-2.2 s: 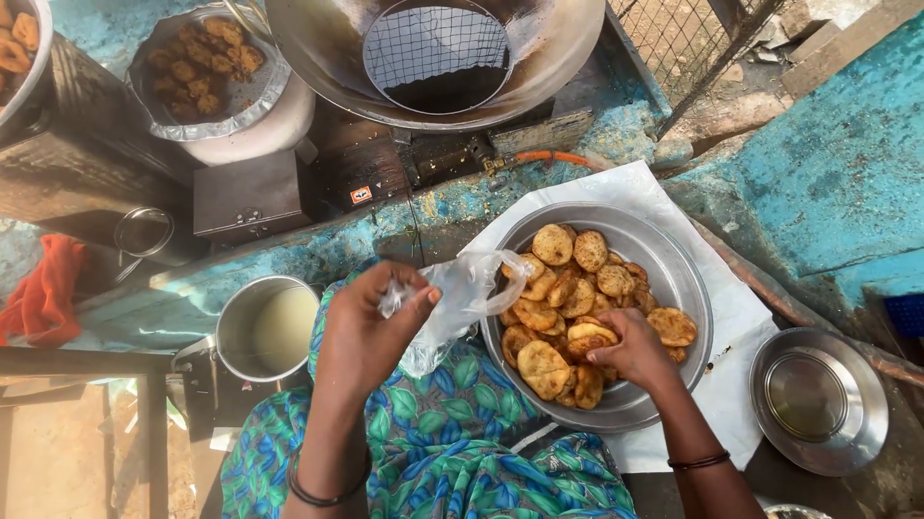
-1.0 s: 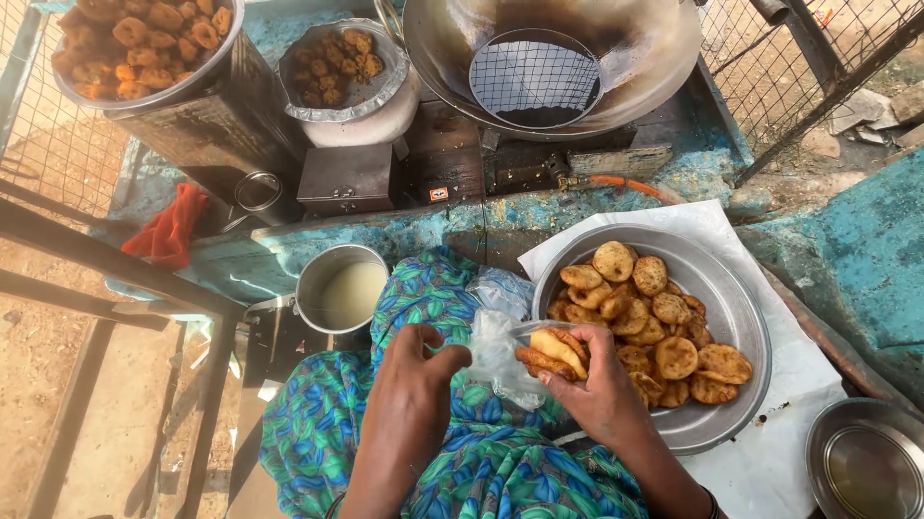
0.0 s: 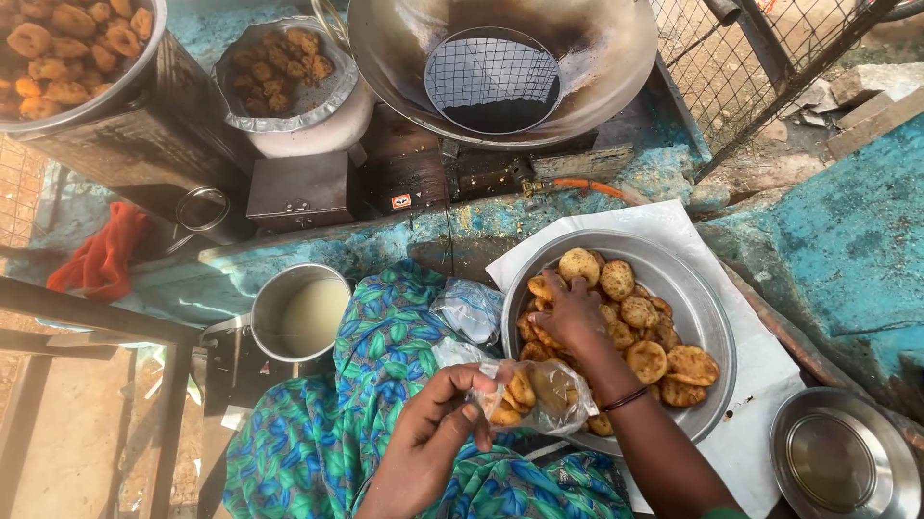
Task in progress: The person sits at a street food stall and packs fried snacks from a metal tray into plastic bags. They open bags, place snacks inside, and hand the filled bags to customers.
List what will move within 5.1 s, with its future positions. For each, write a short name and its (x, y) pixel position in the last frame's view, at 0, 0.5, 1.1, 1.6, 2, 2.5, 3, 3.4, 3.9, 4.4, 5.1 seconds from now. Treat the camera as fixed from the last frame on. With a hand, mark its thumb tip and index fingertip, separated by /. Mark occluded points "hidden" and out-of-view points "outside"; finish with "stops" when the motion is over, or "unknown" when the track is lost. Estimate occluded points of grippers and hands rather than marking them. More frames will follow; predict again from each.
clear plastic bag: (531, 395) (505, 380) (479, 380) (506, 370) (504, 374) (516, 383) (528, 384) (534, 384) (540, 391) (528, 360) (532, 365)
handful of fried snacks: (549, 296) (609, 320) (501, 355) (482, 350) (478, 356) (490, 367) (502, 368) (506, 363) hidden hidden hidden
handful of fried snacks: hidden hidden hidden (571, 332) (585, 327) (582, 328) (648, 329) (679, 327) (572, 353) (496, 352) (501, 360)
handful of fried snacks: hidden hidden hidden hidden hidden hidden hidden hidden hidden (617, 281) (635, 301)
left hand: (473, 403)/(487, 385) (493, 415)/(496, 378) (465, 387)/(481, 345) (444, 380)/(451, 336) (436, 386)/(441, 340) (458, 399)/(466, 353) (486, 392)/(493, 350) (488, 388)/(495, 349) (512, 388)/(521, 350) (458, 387)/(467, 348) (478, 386)/(484, 344)
right hand: (534, 312)/(549, 269) (630, 312)/(605, 296) (509, 372)/(492, 326) (586, 322)/(589, 304) (585, 330)/(597, 313) (584, 344)/(582, 317) (639, 336)/(639, 310) (668, 332)/(669, 315) (558, 377)/(556, 337) (598, 249)/(621, 240) (639, 277)/(620, 262)

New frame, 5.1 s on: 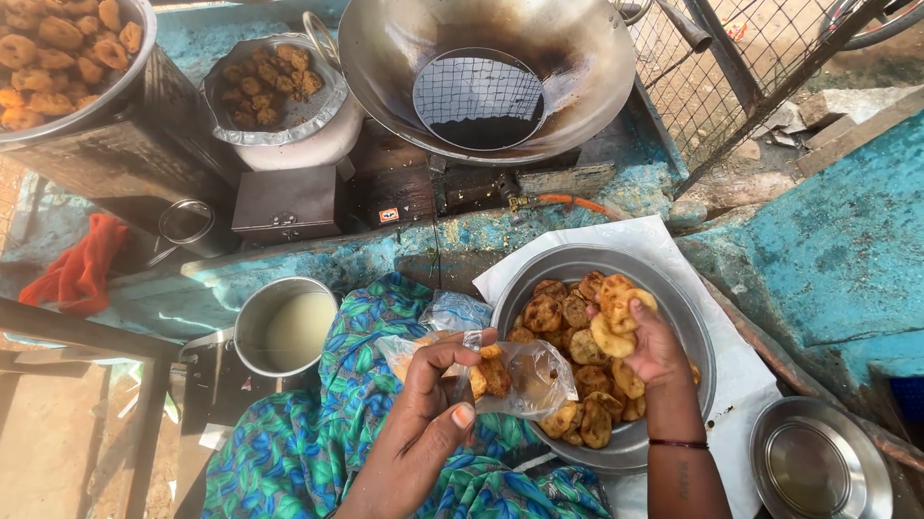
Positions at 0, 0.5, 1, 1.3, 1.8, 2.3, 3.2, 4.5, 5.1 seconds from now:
clear plastic bag: (520, 378) (506, 409) (493, 365) (488, 345) (490, 376) (499, 397) (404, 358) (406, 355) (655, 466)
handful of fried snacks: (619, 314) (477, 379) (462, 368) (460, 363) (463, 372) (470, 382) hidden hidden hidden
handful of fried snacks: hidden hidden hidden (625, 324) (586, 336) (619, 371) (438, 338) (420, 324) hidden
left hand: (467, 399)/(473, 358) (467, 417)/(462, 360) (434, 407)/(428, 353) (432, 403)/(426, 351) (442, 414)/(437, 360) (437, 420)/(438, 366) (378, 263)/(383, 246) (345, 271)/(338, 279) (536, 476)/(537, 454)
right hand: (622, 291)/(604, 277) (468, 398)/(480, 347) (624, 303)/(642, 291) (612, 325)/(629, 304) (571, 351)/(583, 324) (599, 376)/(638, 348) (476, 326)/(470, 293) (526, 325)/(530, 311) (567, 467)/(574, 454)

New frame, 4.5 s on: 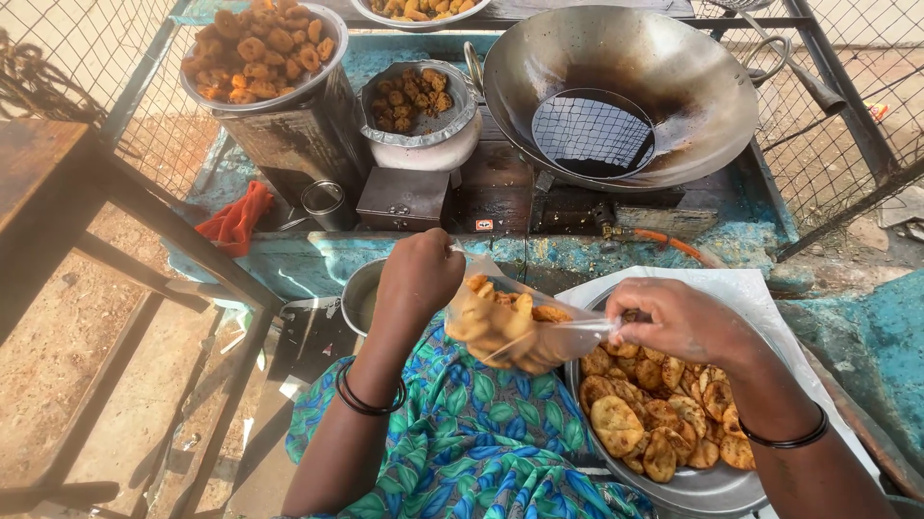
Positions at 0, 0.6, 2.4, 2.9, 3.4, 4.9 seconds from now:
clear plastic bag: (513, 320) (756, 396) outside hidden hidden hidden
left hand: (460, 253)/(452, 259) (611, 456)/(613, 439) (613, 349)/(612, 341) (511, 326)/(505, 322) (413, 440)/(433, 435) (532, 325)/(524, 286)
right hand: (611, 338)/(616, 327) (644, 451)/(654, 440) unknown

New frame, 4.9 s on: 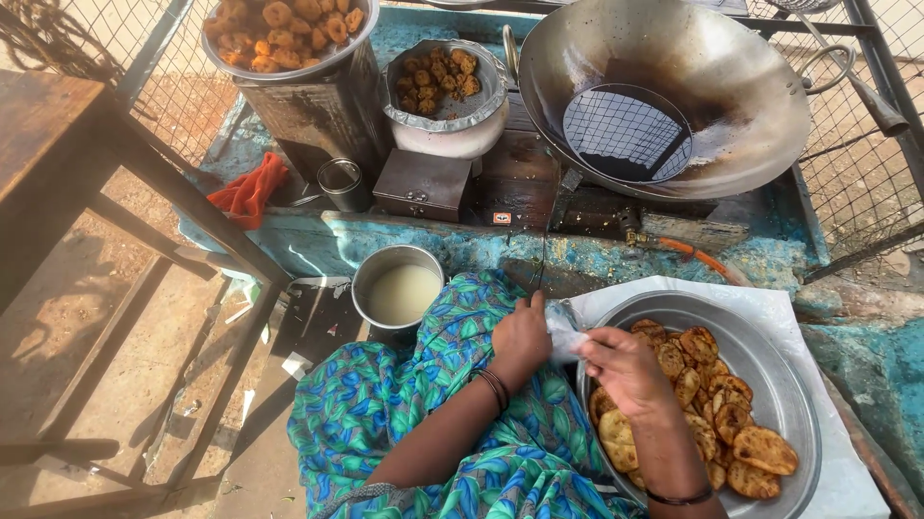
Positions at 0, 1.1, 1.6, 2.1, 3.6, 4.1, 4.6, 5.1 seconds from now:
clear plastic bag: (564, 334) (544, 307) (519, 291) (495, 275) (542, 312) (558, 355) (623, 381) (551, 353)
left hand: (545, 330)/(540, 288) (528, 305)/(532, 313) unknown
right hand: (584, 339)/(577, 331) (566, 270)/(564, 271) unknown

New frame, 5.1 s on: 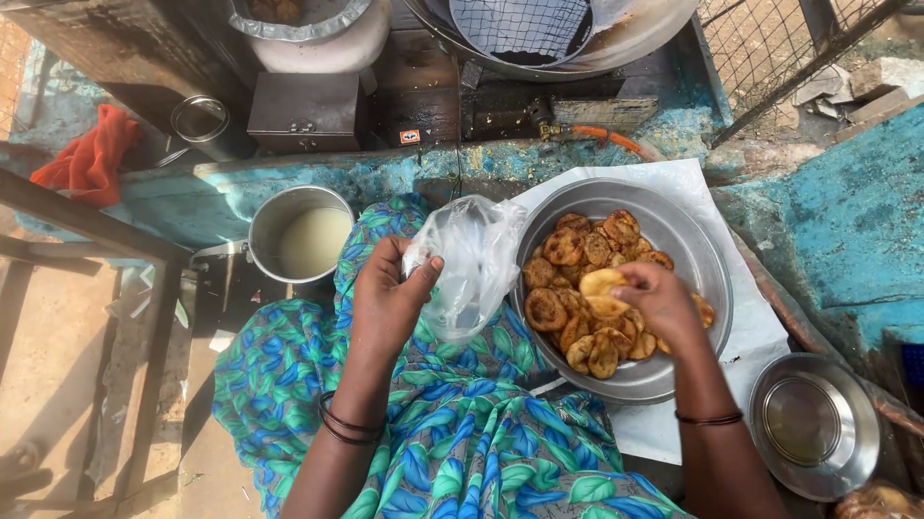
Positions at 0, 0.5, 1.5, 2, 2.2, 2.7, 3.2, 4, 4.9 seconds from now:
clear plastic bag: (469, 262) (474, 268) (493, 239) (525, 254) (556, 256) (618, 262) (610, 277) (606, 287) (573, 304)
handful of fried snacks: (603, 290) (593, 353) (627, 263) (571, 264) (540, 265) (607, 253) (605, 260) hidden hidden
handful of fried snacks: hidden hidden hidden hidden hidden hidden (642, 284) (653, 288) (619, 273)
left hand: (436, 262)/(426, 257) (447, 261)/(440, 260) (500, 243)/(492, 233) (519, 280)/(520, 250) (547, 285)/(531, 224) (617, 254)/(610, 202) (628, 260)/(609, 219) (637, 279)/(618, 236) (596, 253)/(599, 260)
right hand: (614, 298)/(609, 285) (595, 372)/(581, 333) (683, 259)/(626, 234) (558, 269)/(535, 257) (638, 287)/(609, 272) (678, 330)/(672, 303) (663, 306)/(626, 284) (673, 308)/(691, 278) (631, 290)/(637, 279)

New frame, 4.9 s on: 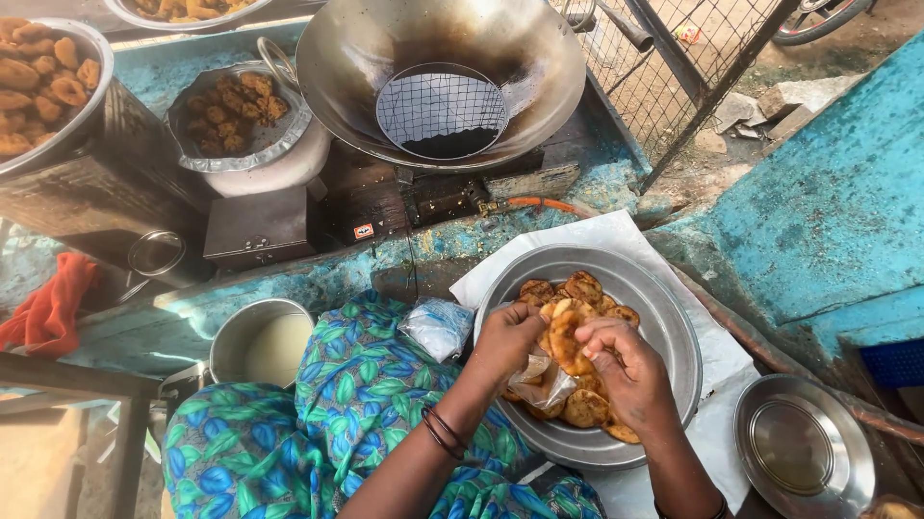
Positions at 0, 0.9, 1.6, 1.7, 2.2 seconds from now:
clear plastic bag: (537, 372) (539, 368) (537, 349) stops
handful of fried snacks: (569, 336) (574, 325) (604, 360) (587, 352) (602, 327)
left hand: (548, 318)/(554, 323) (548, 313)/(551, 313) (525, 291)/(529, 295) (536, 297)/(540, 298) (542, 318)/(534, 283)
right hand: (583, 351)/(586, 339) (596, 352)/(601, 341) (600, 372)/(592, 348) (595, 362)/(585, 336) (601, 343)/(611, 298)

